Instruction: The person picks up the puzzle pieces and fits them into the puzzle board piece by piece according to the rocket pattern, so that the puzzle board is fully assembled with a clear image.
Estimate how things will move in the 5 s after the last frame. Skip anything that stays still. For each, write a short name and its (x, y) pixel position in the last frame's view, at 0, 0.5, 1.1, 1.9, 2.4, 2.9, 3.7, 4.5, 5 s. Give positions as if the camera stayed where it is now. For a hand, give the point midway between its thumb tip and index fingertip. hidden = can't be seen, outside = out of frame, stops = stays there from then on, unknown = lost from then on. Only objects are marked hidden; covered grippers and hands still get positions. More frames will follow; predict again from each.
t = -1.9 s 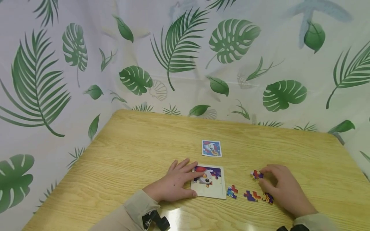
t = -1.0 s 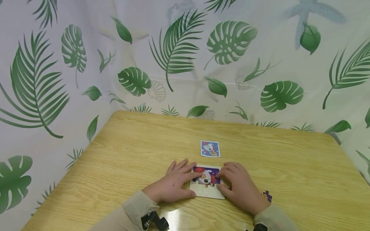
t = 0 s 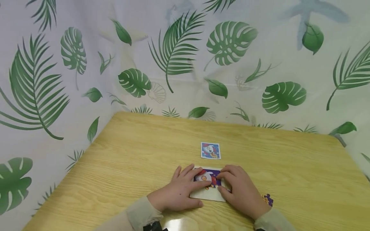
blue and red puzzle piece: (231, 194) (231, 194) (231, 194) (231, 194) (231, 194) (233, 193) (211, 192) (199, 188) (197, 188)
left hand: (211, 185) (212, 184) (211, 184) (207, 180) stops
right hand: (220, 177) (220, 178) (220, 181) (219, 181) (233, 187) (233, 187) (214, 186) (205, 183) (206, 186)

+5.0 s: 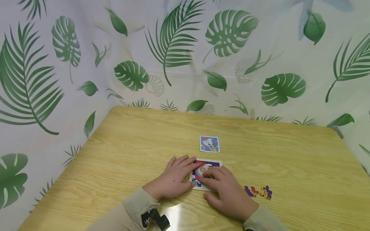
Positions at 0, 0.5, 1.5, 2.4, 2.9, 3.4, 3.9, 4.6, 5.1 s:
purple and orange puzzle piece: (251, 191) (251, 191) (251, 191) (248, 187) (227, 184) (207, 183) stops
right hand: (205, 180) (205, 181) (241, 177) (248, 181) (230, 178) (212, 177) (213, 179) stops

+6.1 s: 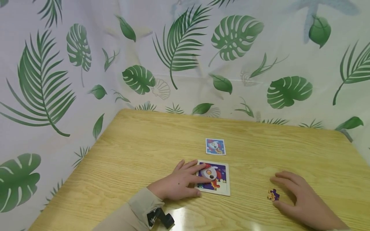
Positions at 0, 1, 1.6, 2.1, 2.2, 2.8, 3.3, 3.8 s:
purple and yellow puzzle piece: (273, 195) (258, 190) (225, 186) (223, 185) (223, 185) (223, 185) (223, 187) (223, 190)
right hand: (268, 184) (255, 184) (228, 181) (225, 180) (224, 179) (225, 179) (226, 182) (227, 185)

